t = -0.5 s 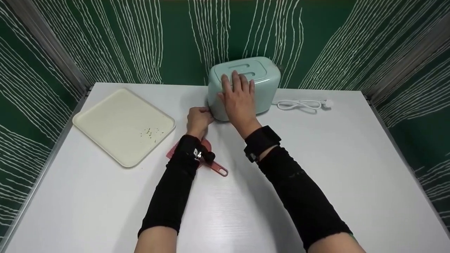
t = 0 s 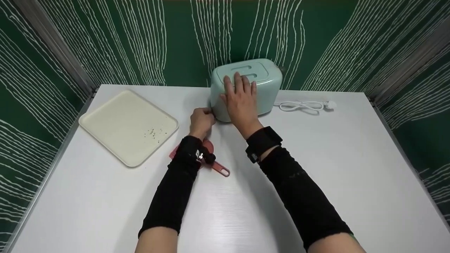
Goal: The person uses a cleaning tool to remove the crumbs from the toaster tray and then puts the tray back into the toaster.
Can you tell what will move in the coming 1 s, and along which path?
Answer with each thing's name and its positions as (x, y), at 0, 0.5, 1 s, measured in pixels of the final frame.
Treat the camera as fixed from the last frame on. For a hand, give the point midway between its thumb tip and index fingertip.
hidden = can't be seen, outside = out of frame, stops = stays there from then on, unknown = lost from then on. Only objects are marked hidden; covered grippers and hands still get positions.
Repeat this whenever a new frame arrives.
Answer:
left hand: (222, 117) (223, 114) (218, 103)

